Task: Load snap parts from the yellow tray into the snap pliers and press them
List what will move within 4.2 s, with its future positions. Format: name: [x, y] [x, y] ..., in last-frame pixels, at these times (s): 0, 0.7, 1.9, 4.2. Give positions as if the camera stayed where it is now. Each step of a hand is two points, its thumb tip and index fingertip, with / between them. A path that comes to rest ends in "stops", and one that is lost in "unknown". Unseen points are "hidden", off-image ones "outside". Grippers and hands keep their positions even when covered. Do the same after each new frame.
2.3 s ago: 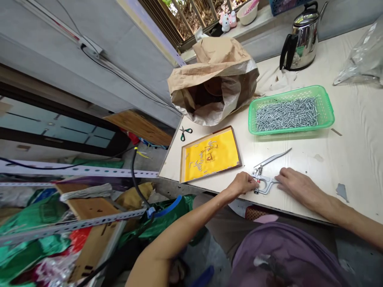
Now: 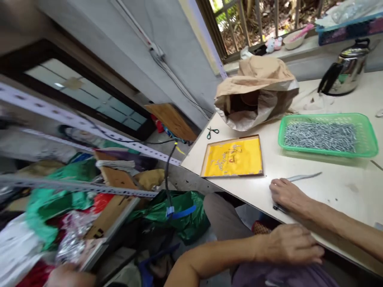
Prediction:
left hand: [313, 254]/[312, 243] [230, 150]/[232, 153] [273, 198]/[271, 200] [292, 197]/[297, 192]
right hand: [275, 192]/[277, 199] [312, 173]/[306, 169] [307, 207]/[299, 209] [299, 197]/[296, 183]

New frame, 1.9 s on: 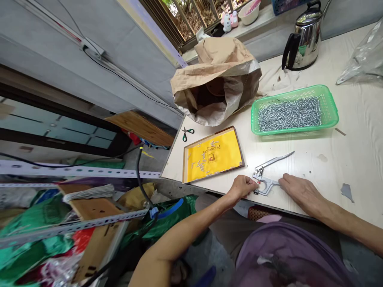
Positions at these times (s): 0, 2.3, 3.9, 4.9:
silver snap pliers: [267, 179] [273, 170] [262, 177] [266, 177]
left hand: [258, 185]/[256, 188] [275, 181]/[279, 175] unknown
right hand: [288, 186]/[282, 190] [280, 179]/[277, 166] [285, 159]/[277, 151] [291, 179]/[280, 181]

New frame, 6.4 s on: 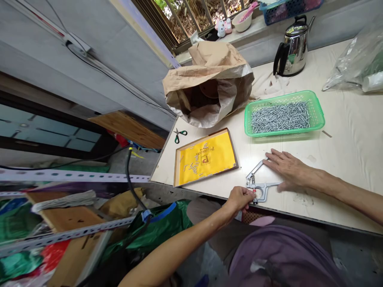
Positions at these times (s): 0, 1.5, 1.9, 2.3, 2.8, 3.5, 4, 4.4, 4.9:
silver snap pliers: [262, 183] [264, 185] [272, 180] [272, 176] [260, 177] [258, 185] [260, 181] stops
left hand: [258, 194]/[254, 199] [261, 191]/[258, 183] [271, 185]/[271, 173] [270, 180]/[270, 171] [294, 204]/[287, 183] [192, 162]/[195, 163] [196, 160]/[199, 162] [210, 164]/[214, 164] [251, 187]/[251, 189]
right hand: [277, 186]/[263, 161] [276, 186]/[273, 172] [275, 180]/[274, 173] [276, 178]/[274, 171] [271, 156]/[272, 160] [244, 173]/[241, 177] unknown

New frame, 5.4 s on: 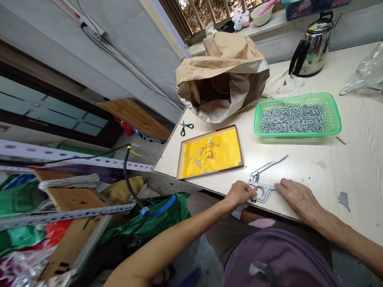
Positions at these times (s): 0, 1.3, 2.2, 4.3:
silver snap pliers: [264, 183] [268, 185] [276, 177] hidden
left hand: [255, 193]/[254, 196] [266, 195]/[264, 180] [271, 181]/[275, 172] [203, 166]/[204, 170]
right hand: [284, 192]/[278, 193] [280, 191]/[274, 174] [281, 184]/[280, 176] unknown

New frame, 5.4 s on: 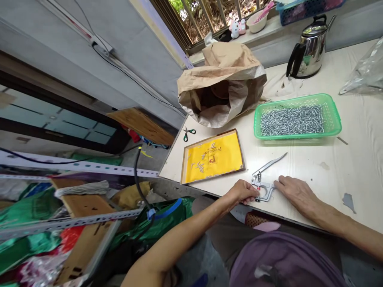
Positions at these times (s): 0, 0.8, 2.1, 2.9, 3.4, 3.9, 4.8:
silver snap pliers: [265, 183] [266, 184] [279, 181] [265, 185] [263, 187] [263, 186] [265, 184]
left hand: [261, 194]/[258, 196] [263, 196]/[257, 198] [277, 187]/[275, 179] [297, 210]/[295, 191] [254, 182]/[254, 180] [201, 164]/[204, 168] [256, 190]/[256, 194]
right hand: [283, 186]/[278, 190] [280, 186]/[274, 170] [286, 182]/[282, 177] [256, 190]/[259, 195] unknown

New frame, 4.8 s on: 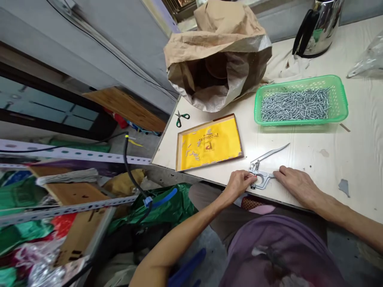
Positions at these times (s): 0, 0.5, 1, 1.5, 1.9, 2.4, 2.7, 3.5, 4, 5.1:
silver snap pliers: [263, 171] [263, 173] [263, 176] [263, 176] [269, 175] [278, 174] [270, 165] [266, 165] [266, 165] [274, 169]
left hand: [255, 177]/[254, 181] [256, 181]/[251, 186] [258, 185]/[251, 189] [257, 185]/[253, 190] [269, 182]/[266, 167] [276, 177]/[273, 174] [279, 179]/[281, 168] [277, 221]/[279, 215] [252, 186]/[254, 180] [251, 117]/[253, 114]
right hand: [287, 180]/[277, 180] [288, 180]/[276, 179] [278, 182]/[271, 153] [280, 179]/[271, 161] [280, 177]/[269, 161] [283, 171]/[285, 176] [284, 167]/[283, 158] [257, 177]/[261, 179] [270, 173]/[264, 174] [285, 176]/[278, 176]

